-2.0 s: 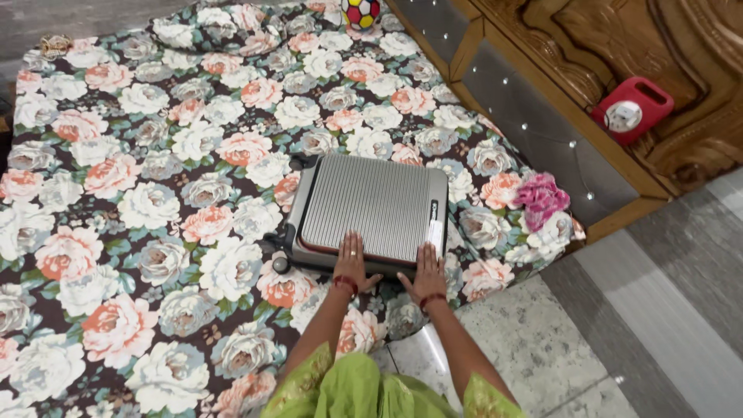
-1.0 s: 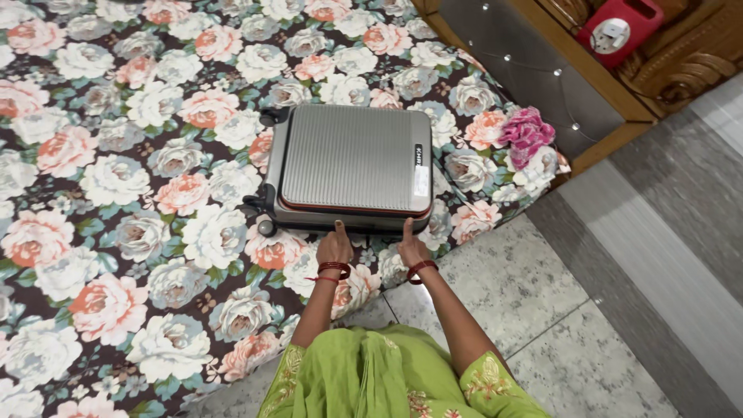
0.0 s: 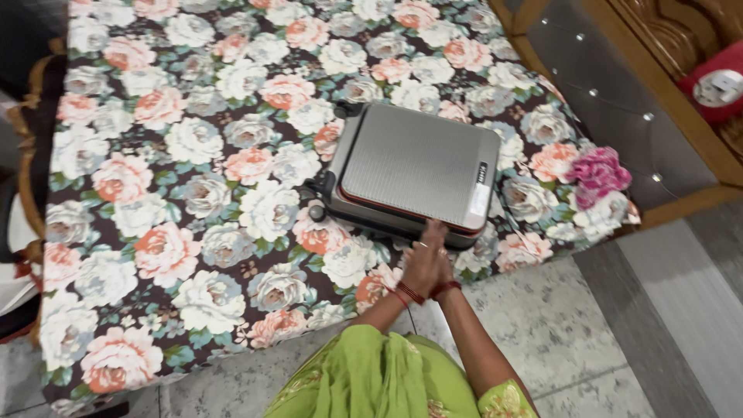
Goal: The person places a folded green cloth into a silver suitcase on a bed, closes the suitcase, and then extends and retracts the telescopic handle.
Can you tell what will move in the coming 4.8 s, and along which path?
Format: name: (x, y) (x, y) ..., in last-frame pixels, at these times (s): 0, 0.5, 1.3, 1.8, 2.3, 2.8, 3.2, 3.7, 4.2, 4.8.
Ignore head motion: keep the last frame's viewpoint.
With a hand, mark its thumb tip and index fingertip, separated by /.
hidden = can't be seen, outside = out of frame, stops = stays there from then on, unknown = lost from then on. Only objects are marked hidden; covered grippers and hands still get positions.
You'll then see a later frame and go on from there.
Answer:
silver hard-shell suitcase: (413, 174) (414, 173) (409, 171) (413, 174) (419, 168) (406, 165) (401, 145) (391, 147) (363, 152) (305, 130)
left hand: (438, 252)/(435, 227) (412, 230)/(426, 236) (396, 223)/(414, 227) (407, 218)/(400, 228) (442, 213)/(401, 222) (401, 193)/(368, 211) (391, 185)/(361, 194) (306, 189)/(295, 173) (289, 213)/(282, 198) (252, 208)/(243, 197)
right hand: (436, 237)/(408, 235) (450, 240)/(437, 213) (456, 246)/(465, 244) (489, 218)/(494, 216) (481, 212)/(486, 203) (455, 214)/(453, 214) (455, 175)/(457, 174) (453, 165)/(457, 162) (434, 156)/(436, 146) (330, 132)/(334, 119)

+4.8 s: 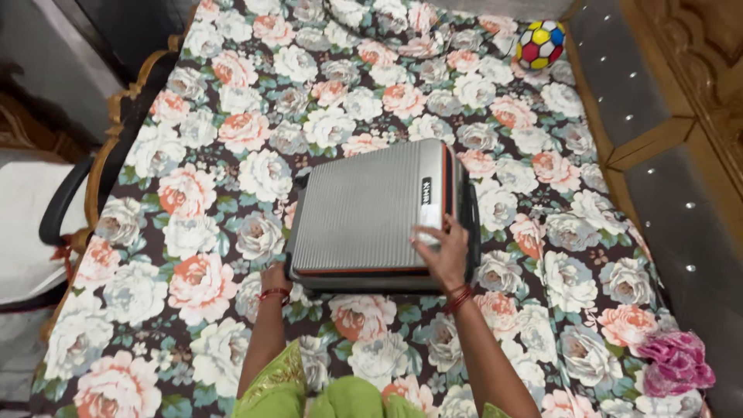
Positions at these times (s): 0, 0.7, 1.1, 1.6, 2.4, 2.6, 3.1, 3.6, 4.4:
silver hard-shell suitcase: (380, 218) (323, 198) (300, 187) (296, 196) (295, 197) (296, 197) (302, 197) (297, 209) (284, 221)
left hand: (296, 272)/(291, 258) (235, 228)/(243, 210) (270, 213)/(228, 187) (312, 226)/(261, 186) (310, 225)/(258, 189) (309, 222)/(256, 187) (309, 222)/(260, 186) (304, 222)/(254, 185) (284, 217)/(236, 185)
right hand: (410, 240)/(417, 226) (264, 224)/(256, 206) (311, 143)/(322, 122) (331, 100)/(321, 113) (335, 128)/(332, 141) (327, 129)/(321, 141) (339, 157)/(336, 161) (360, 5)/(356, 20) outside

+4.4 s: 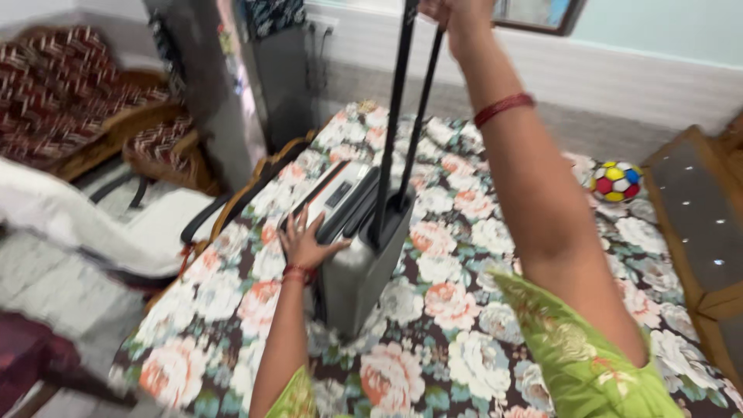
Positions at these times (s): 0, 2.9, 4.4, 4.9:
silver hard-shell suitcase: (348, 242) (357, 238) (361, 233) (358, 228)
left hand: (349, 245)/(323, 215) (351, 233)/(351, 221) (359, 226)/(355, 216) (405, 185)/(394, 177)

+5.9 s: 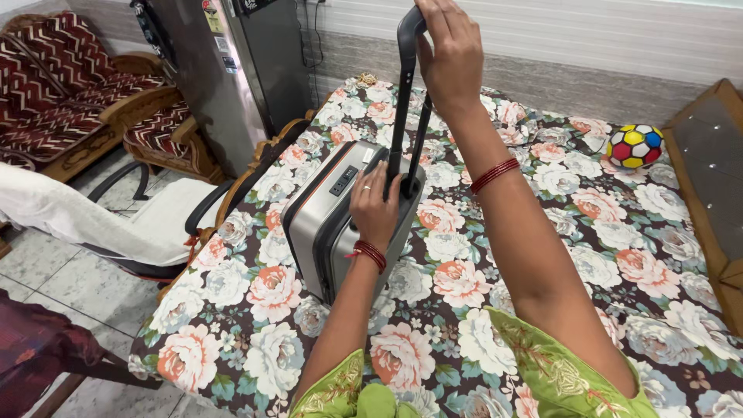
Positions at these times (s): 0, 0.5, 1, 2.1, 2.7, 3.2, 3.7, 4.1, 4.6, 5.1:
silver hard-shell suitcase: (352, 221) (351, 221) (350, 224) (346, 228) (349, 230) (353, 226) (360, 230) (377, 238) (377, 233) (380, 233)
left hand: (396, 176)/(384, 164) (397, 179)/(385, 177) (395, 180)/(382, 177) (399, 192)/(395, 181) (355, 196)/(359, 200) (365, 201)/(361, 200) (382, 91)/(412, 93) (431, 13)/(438, 43) (423, 4)/(426, 35) (411, 7)/(413, 36)
right hand: (420, 36)/(422, 1) (416, 33)/(420, 0) (416, 30)/(421, 6) (429, 42)/(432, 26) outside/(435, 6) outside/(447, 41) (446, 0)/(441, 35) (442, 6)/(434, 29) (424, 98)/(412, 94) (425, 98)/(409, 100)

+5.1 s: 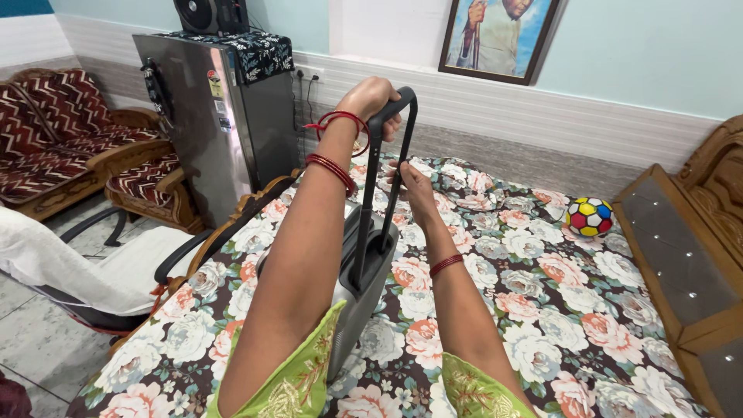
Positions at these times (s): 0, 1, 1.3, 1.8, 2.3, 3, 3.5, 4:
silver hard-shell suitcase: (358, 284) (352, 273) (356, 286) (352, 286) (352, 276) (355, 282) (328, 273) (324, 278)
left hand: (393, 92)/(395, 114) (397, 92)/(397, 113) (398, 92)/(399, 114) (405, 95)/(405, 118) (405, 94)/(404, 119) (413, 105)/(411, 132) (340, 217)/(342, 226) (327, 257)/(297, 238)
right hand: (404, 163)/(390, 165) (411, 174)/(403, 172) (362, 218)/(369, 207) (383, 216)/(366, 216) (417, 176)/(411, 173) (427, 99)/(415, 107) (373, 108)/(384, 122) (399, 141)/(411, 141)

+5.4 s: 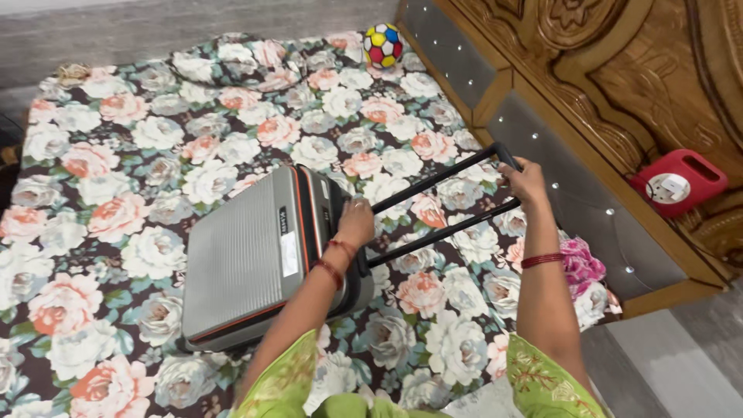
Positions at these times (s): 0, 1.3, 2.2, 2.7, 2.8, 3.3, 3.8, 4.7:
silver hard-shell suitcase: (279, 258) (200, 257) (79, 259) (77, 254) (82, 253) (78, 253) (52, 253) (126, 253)
left hand: (368, 219)/(365, 206) (294, 177)/(281, 173) (180, 158)/(170, 153) (165, 147)/(149, 149) (164, 147)/(149, 155) outside/(6, 49) (107, 132)/(121, 116) (183, 213)/(175, 183)
right hand: (501, 168)/(501, 165) (338, 77)/(336, 37) (32, 43)/(26, 68) outside outside outside (20, 30)/outside (132, 68)/(105, 71)

